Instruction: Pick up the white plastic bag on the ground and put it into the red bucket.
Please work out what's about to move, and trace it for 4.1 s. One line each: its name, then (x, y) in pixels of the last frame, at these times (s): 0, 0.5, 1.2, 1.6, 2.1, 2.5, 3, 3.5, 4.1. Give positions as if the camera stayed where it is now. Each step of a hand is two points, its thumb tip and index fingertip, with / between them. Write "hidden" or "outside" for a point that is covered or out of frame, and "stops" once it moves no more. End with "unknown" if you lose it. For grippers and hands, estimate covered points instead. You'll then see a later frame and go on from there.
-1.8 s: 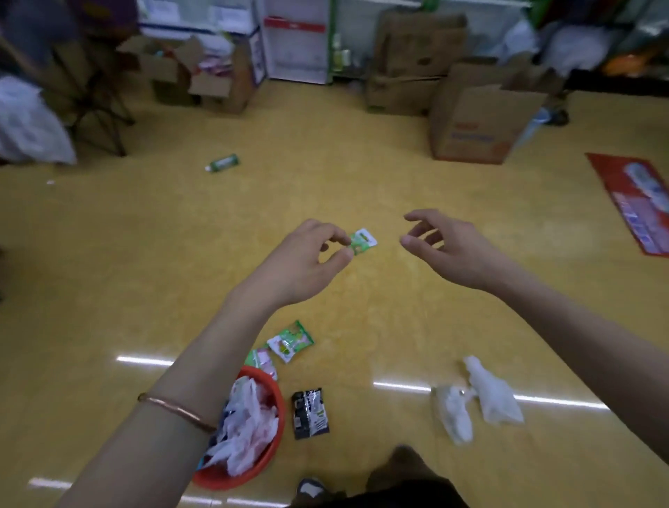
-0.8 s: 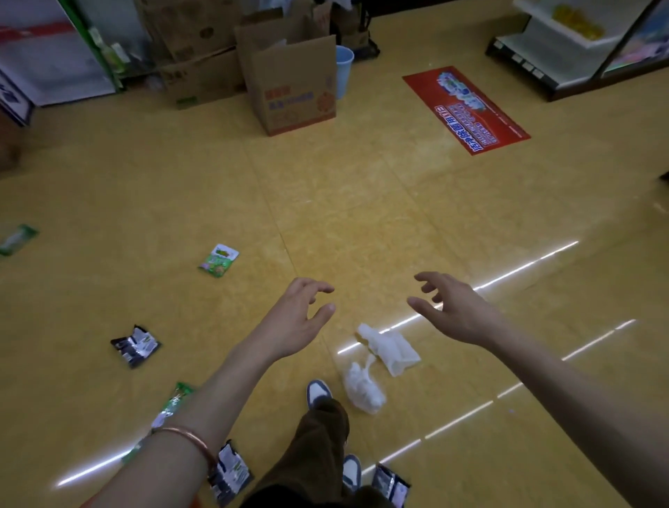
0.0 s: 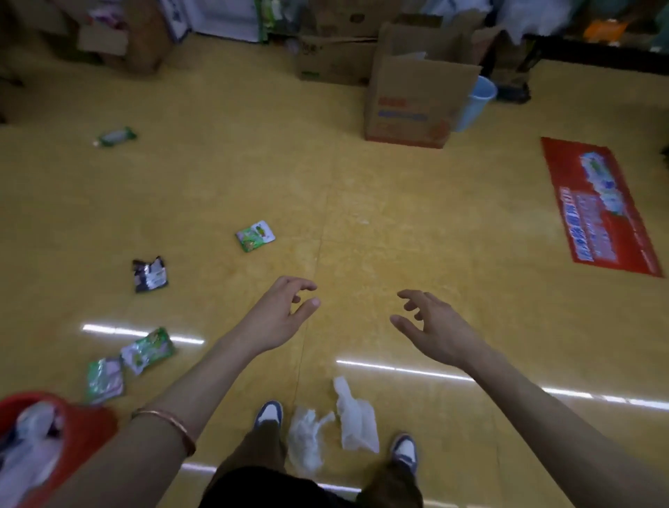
translucent crumpled plastic bag: (306, 440) (306, 440) (306, 440) (306, 440) (325, 438) (325, 437) (299, 387) (66, 502) outside
white plastic bag: (356, 418) (356, 418) (356, 418) (356, 418) (351, 427) (352, 412) (344, 323) (202, 334) outside
left hand: (316, 298)/(316, 286) (304, 366)/(293, 354) (315, 422)/(302, 402) (329, 453)/(313, 418) (320, 446)/(316, 427) (326, 454)/(310, 431) (303, 418)/(263, 391) outside outside
right hand: (392, 313)/(397, 288) (358, 332)/(350, 309) (328, 421)/(318, 406) (356, 443)/(336, 415) (351, 414)/(344, 413) (358, 400)/(346, 399) (360, 311)/(340, 304) (240, 289)/(201, 285) outside

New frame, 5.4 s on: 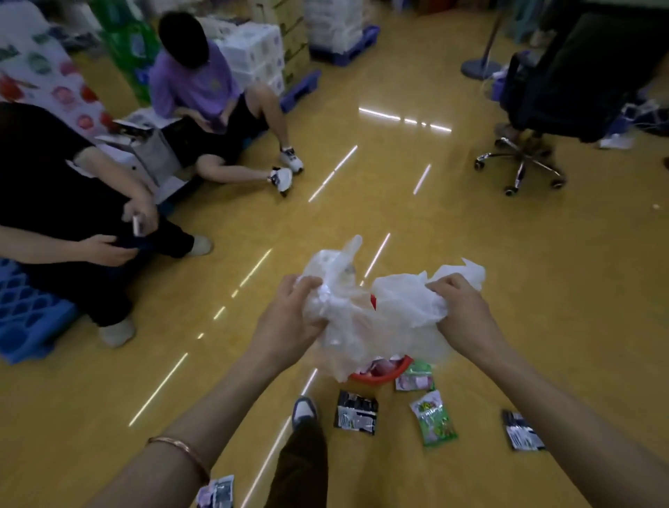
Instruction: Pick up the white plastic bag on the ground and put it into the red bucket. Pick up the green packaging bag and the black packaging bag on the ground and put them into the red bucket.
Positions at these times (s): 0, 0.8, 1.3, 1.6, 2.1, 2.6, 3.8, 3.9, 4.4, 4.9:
translucent crumpled plastic bag: (341, 309) (347, 298) (361, 319) (364, 325) (377, 331) (366, 333) stops
white plastic bag: (414, 309) (397, 301) (379, 333) (379, 344) (387, 359) (380, 353) stops
left hand: (329, 317)/(321, 282) (340, 299)/(337, 282) (352, 335)/(354, 322) (356, 340)/(367, 335) (372, 345)/(385, 341) (366, 329)/(375, 314) (498, 345)/(512, 319) (508, 361)/(523, 331) (532, 372)/(533, 340) (603, 335)/(594, 307)
right hand: (446, 314)/(426, 285) (417, 301)/(406, 290) (383, 341)/(387, 320) (374, 350)/(376, 349) (384, 363)/(385, 364) (406, 337)/(407, 327) (614, 415)/(638, 393) (638, 452)/(666, 429) outside outside

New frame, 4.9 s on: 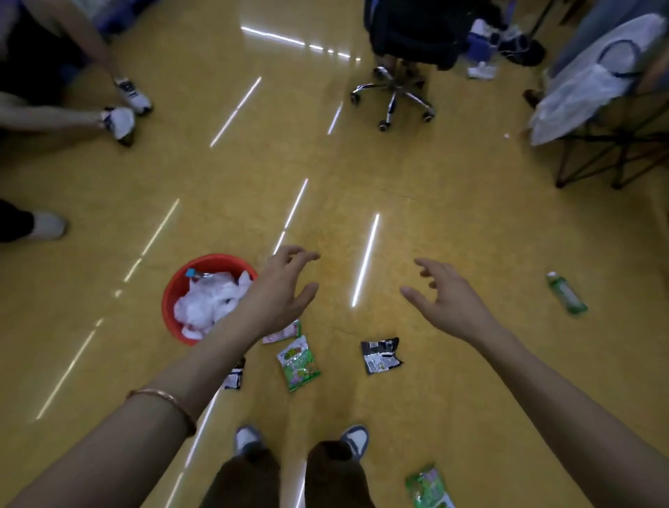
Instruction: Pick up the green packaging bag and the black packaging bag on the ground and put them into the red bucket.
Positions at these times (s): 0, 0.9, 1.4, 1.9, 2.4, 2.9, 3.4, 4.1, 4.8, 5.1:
green snack packet: (298, 363) (298, 363) (298, 363) (301, 370) (301, 372) (313, 358) (314, 352) (233, 286) outside outside
black snack packet: (382, 355) (382, 355) (382, 355) (378, 359) (379, 368) (361, 358) (374, 353) (352, 255) (93, 299) (129, 256)
left hand: (315, 284)/(316, 255) (316, 326)/(328, 308) (315, 343)/(323, 325) (292, 358)/(314, 347) (292, 367)/(309, 349) (308, 358)/(309, 347) (307, 357)/(305, 348) (213, 297)/(206, 297) outside outside
right hand: (402, 286)/(415, 256) (344, 322)/(348, 307) (350, 333)/(355, 317) (377, 363)/(372, 336) (375, 369)/(376, 350) (359, 360)/(362, 342) (371, 349)/(384, 352) (348, 247)/(370, 259) (85, 282)/(105, 303) (118, 245)/(144, 255)

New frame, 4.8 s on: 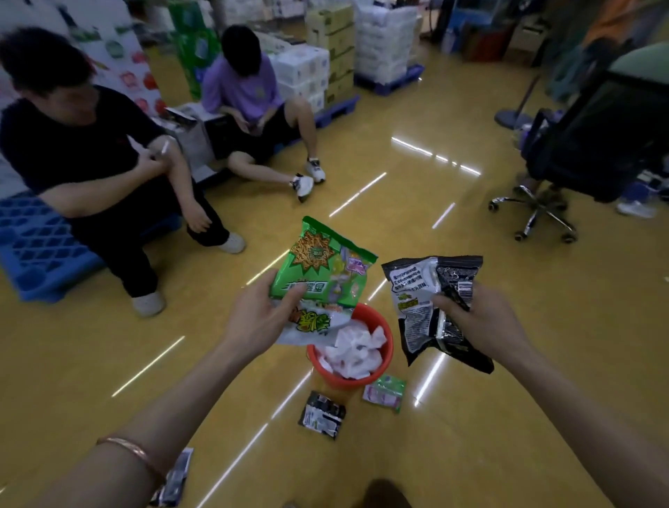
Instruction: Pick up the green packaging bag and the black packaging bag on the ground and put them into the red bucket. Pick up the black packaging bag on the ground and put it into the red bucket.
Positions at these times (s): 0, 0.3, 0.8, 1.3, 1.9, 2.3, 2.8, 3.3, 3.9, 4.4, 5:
green snack packet: (319, 281) (325, 261) (328, 227) (328, 248) (342, 299) (339, 329) (342, 336) (334, 340) stops
black snack packet: (434, 306) (422, 284) (409, 252) (395, 287) (366, 332) (364, 347) (364, 361) stops
left hand: (304, 283)/(300, 278) (313, 264)/(307, 268) (315, 229)/(311, 230) (319, 244)/(316, 242) (333, 297)/(341, 290) (335, 339)/(340, 336) (337, 350)/(346, 331) (343, 332)/(349, 319) (390, 276)/(395, 270) (259, 270)/(266, 260) outside
right hand: (434, 294)/(457, 311) (422, 276)/(443, 288) (406, 244)/(425, 254) (398, 277)/(411, 281) (373, 326)/(385, 322) (357, 355)/(372, 346) (355, 371)/(371, 360) (368, 336)/(376, 338) (418, 280)/(423, 281) (317, 279)/(325, 267) (115, 376)/(145, 340)

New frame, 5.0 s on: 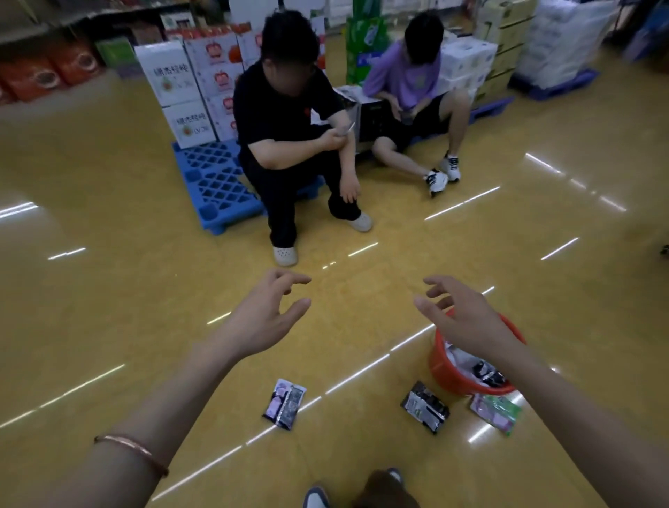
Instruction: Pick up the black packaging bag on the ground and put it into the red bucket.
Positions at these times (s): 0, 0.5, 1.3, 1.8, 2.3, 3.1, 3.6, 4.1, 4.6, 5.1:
black and purple snack packet: (283, 403) (283, 403) (283, 403) (289, 408) (320, 389) (349, 378) (366, 385) (369, 392) (361, 371) (398, 335)
black snack packet: (425, 406) (425, 406) (425, 406) (425, 406) (425, 406) (416, 407) (419, 405) (404, 402) (385, 367) (430, 331)
left hand: (311, 298)/(314, 277) (343, 311)/(344, 289) (306, 379)/(305, 351) (300, 407)/(292, 380) (328, 384)/(327, 367) (353, 376)/(356, 358) (372, 386)/(375, 367) (376, 392)/(379, 372) (369, 372)/(369, 350) (405, 337)/(413, 309)
right hand: (416, 297)/(422, 276) (421, 310)/(429, 291) (358, 361)/(365, 350) (351, 362)/(355, 349) (352, 372)/(356, 359) (404, 409)/(416, 375) (414, 427)/(429, 390) (403, 415)/(417, 389) (381, 377)/(397, 357) (421, 348)/(448, 321)

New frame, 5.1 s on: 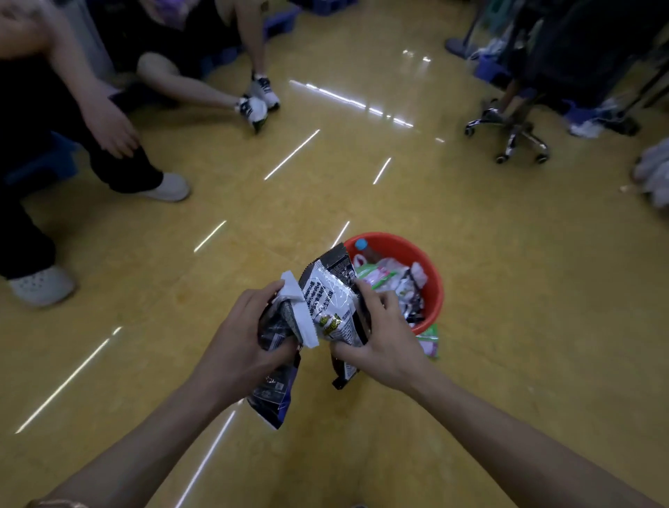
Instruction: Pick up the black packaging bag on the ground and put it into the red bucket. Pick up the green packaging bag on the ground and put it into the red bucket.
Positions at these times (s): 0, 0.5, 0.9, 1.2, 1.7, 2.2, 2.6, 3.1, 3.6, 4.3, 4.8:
black and purple snack packet: (279, 346) outside hidden outside (589, 21) (402, 237) (381, 255) (383, 256) (482, 142) hidden hidden
black snack packet: (334, 306) outside outside outside (624, 70) (424, 254) (402, 279) (405, 280) (421, 302) stops
left hand: (293, 340)/(285, 279) (654, 149)/(650, 5) outside outside (578, 64)/(583, 15) (409, 241)/(396, 216) (375, 284)/(387, 262) (379, 287)/(386, 266) (544, 172)/(546, 179) outside outside
right hand: (331, 345)/(354, 272) outside outside outside (601, 86)/(633, 75) (417, 252)/(440, 252) (398, 286)/(415, 275) (400, 285)/(423, 278) (601, 198)/(604, 214) unknown

